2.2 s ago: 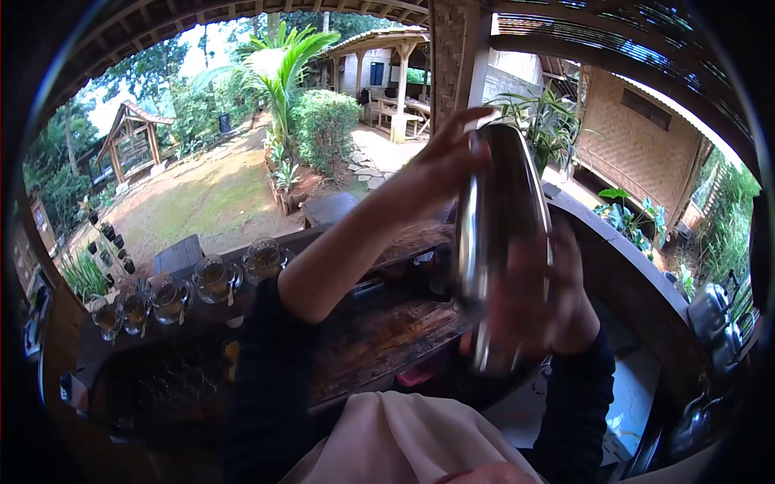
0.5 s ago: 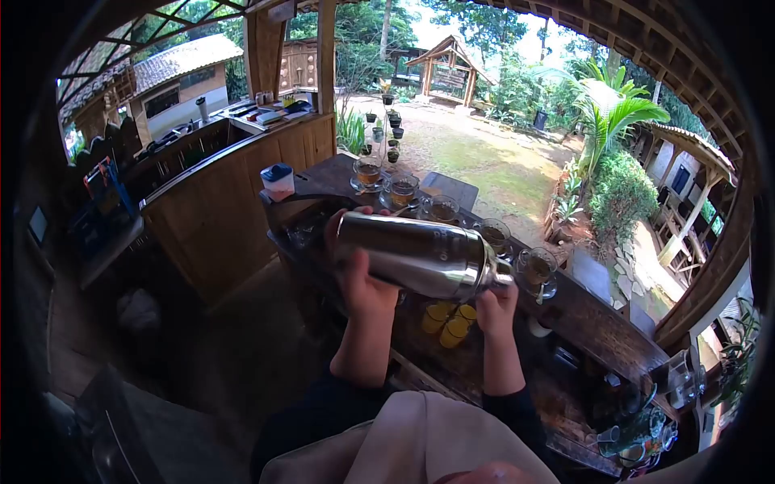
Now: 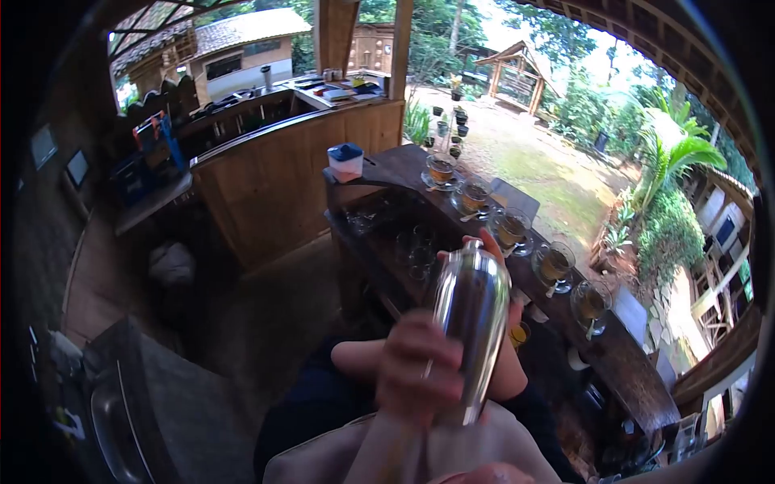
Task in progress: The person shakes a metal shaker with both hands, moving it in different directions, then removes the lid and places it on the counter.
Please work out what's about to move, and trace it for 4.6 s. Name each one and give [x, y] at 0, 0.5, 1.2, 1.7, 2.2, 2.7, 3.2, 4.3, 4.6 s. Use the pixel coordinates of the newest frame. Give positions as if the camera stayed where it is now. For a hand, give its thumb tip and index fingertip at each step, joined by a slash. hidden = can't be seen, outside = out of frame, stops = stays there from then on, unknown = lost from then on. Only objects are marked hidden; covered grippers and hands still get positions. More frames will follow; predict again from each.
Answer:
stainless steel cocktail shaker: [466, 327] [433, 318] [481, 354] [474, 378] [484, 346] [469, 329] [475, 283] [526, 330] [567, 323]
left hand: [474, 385]/[434, 379] [450, 373]/[413, 361] [491, 418]/[464, 405] [466, 451]/[433, 429] [502, 391]/[479, 373] [505, 379]/[464, 349] [497, 314]/[462, 262] [543, 376]/[532, 325] [585, 372]/[584, 328]
right hand: [521, 292]/[478, 233] [476, 285]/[431, 238] [529, 323]/[488, 259] [521, 336]/[490, 275] [532, 295]/[491, 258] [507, 293]/[471, 262] [512, 265]/[478, 256] [558, 309]/[529, 282] [590, 311]/[562, 296]

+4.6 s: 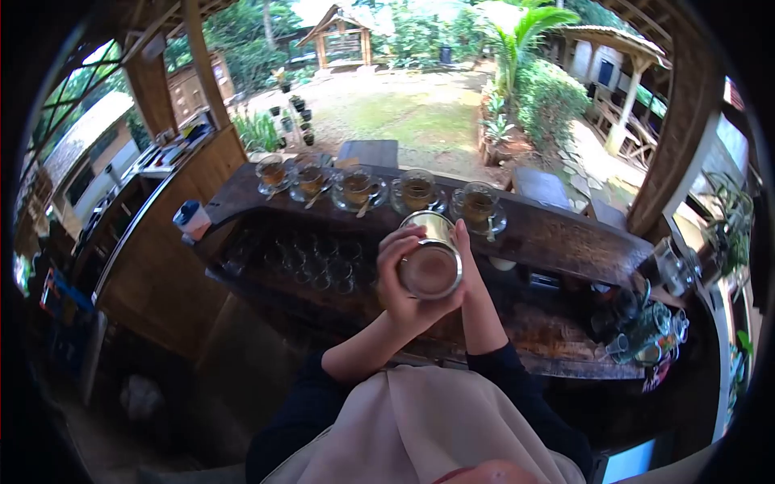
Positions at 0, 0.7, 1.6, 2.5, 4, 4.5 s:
stainless steel cocktail shaker: [427, 254] [554, 372] [564, 439] [568, 446] [514, 379] [493, 364]
left hand: [470, 297]/[425, 259] [542, 429]/[530, 448] outside outside [552, 446]/[530, 415] [536, 422]/[520, 371]
right hand: [460, 222]/[419, 226] [605, 352]/[582, 273] [584, 416]/[585, 339] [584, 419]/[564, 350] [537, 354]/[500, 308] [525, 347]/[482, 308]

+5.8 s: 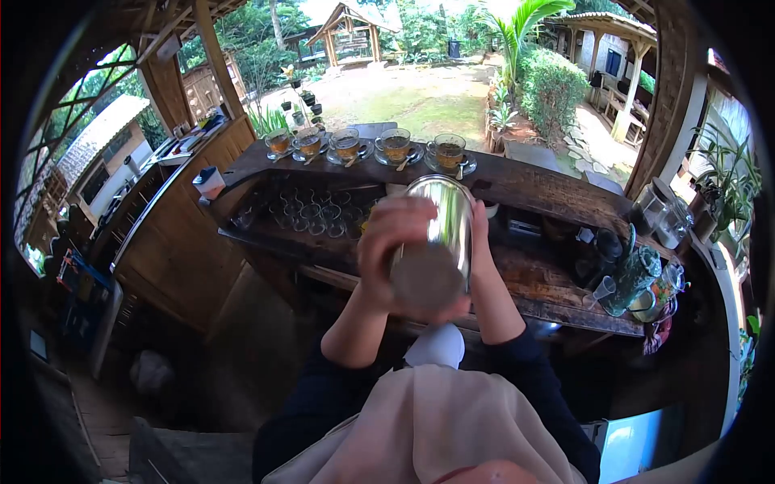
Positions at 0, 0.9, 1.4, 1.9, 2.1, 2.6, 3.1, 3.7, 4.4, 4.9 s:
stainless steel cocktail shaker: [434, 242] [418, 316] [423, 277] [377, 239] [411, 313] [417, 269] [411, 224] [431, 286] [422, 218] [400, 229]
left hand: [461, 282]/[433, 251] [424, 387]/[362, 378] [428, 348]/[373, 327] [430, 317]/[345, 236] [443, 403]/[385, 403] [424, 355]/[376, 284] [443, 291]/[387, 216] [444, 361]/[403, 335] [451, 277]/[397, 209] [403, 276]/[353, 209]
right hand: [483, 201]/[430, 189] [481, 282]/[453, 185] [470, 230]/[436, 179] [417, 181]/[388, 186] [458, 249]/[402, 190] [450, 204]/[427, 186] [448, 194]/[426, 187] [479, 238]/[438, 200] [482, 211]/[440, 191] [476, 218]/[451, 182]

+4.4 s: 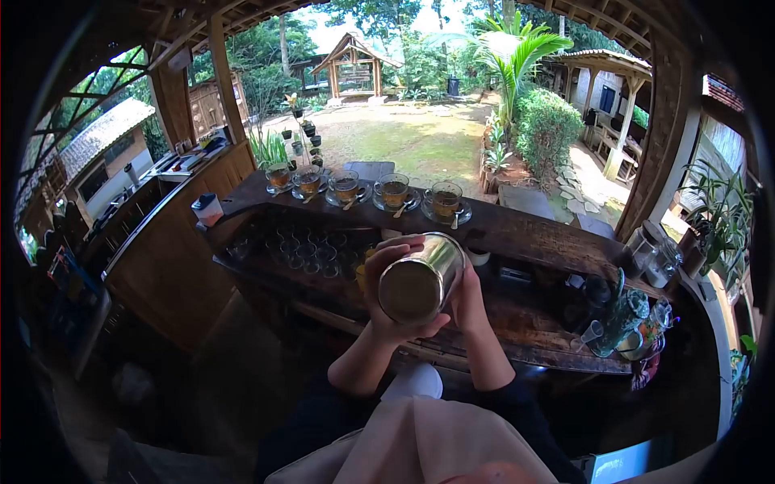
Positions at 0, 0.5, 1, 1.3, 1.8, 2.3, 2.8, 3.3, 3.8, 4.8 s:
stainless steel cocktail shaker: [421, 278] [400, 290] [436, 281] [382, 244] [329, 216] [334, 187] [328, 194] [315, 209] [318, 212] [360, 274]
left hand: [447, 339]/[401, 277] [403, 338]/[359, 274] [434, 321]/[388, 264] [359, 285]/[340, 230] [334, 194]/[364, 192] [316, 186]/[343, 184] [310, 191]/[339, 189] [319, 201]/[339, 197] [322, 198]/[346, 196] [347, 314]/[373, 282]
right hand: [477, 271]/[437, 246] [471, 280]/[449, 242] [502, 265]/[493, 230] [440, 238]/[446, 202] [309, 237]/[317, 203] [305, 201]/[332, 166] [293, 210]/[314, 175] [277, 222]/[290, 195] [286, 224]/[297, 196] [356, 260]/[362, 247]

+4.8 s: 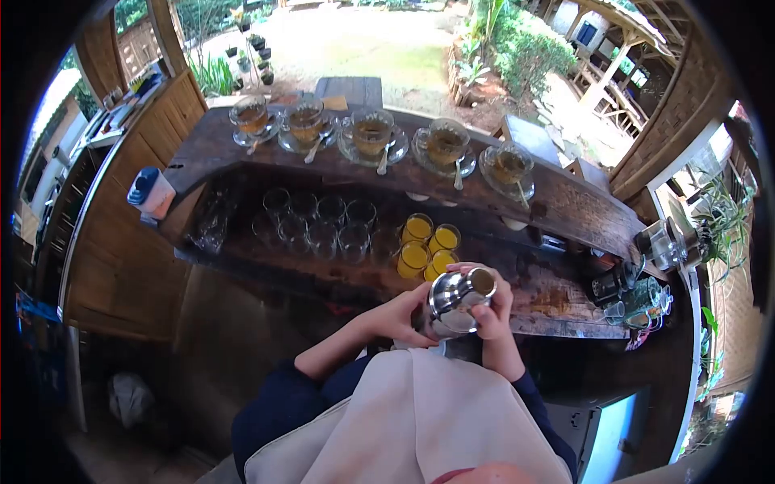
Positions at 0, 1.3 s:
stainless steel cocktail shaker: [454, 302] [518, 348]
left hand: [433, 349]/[449, 293] [498, 380]/[508, 332]
right hand: [479, 310]/[465, 272] [549, 323]/[544, 318]

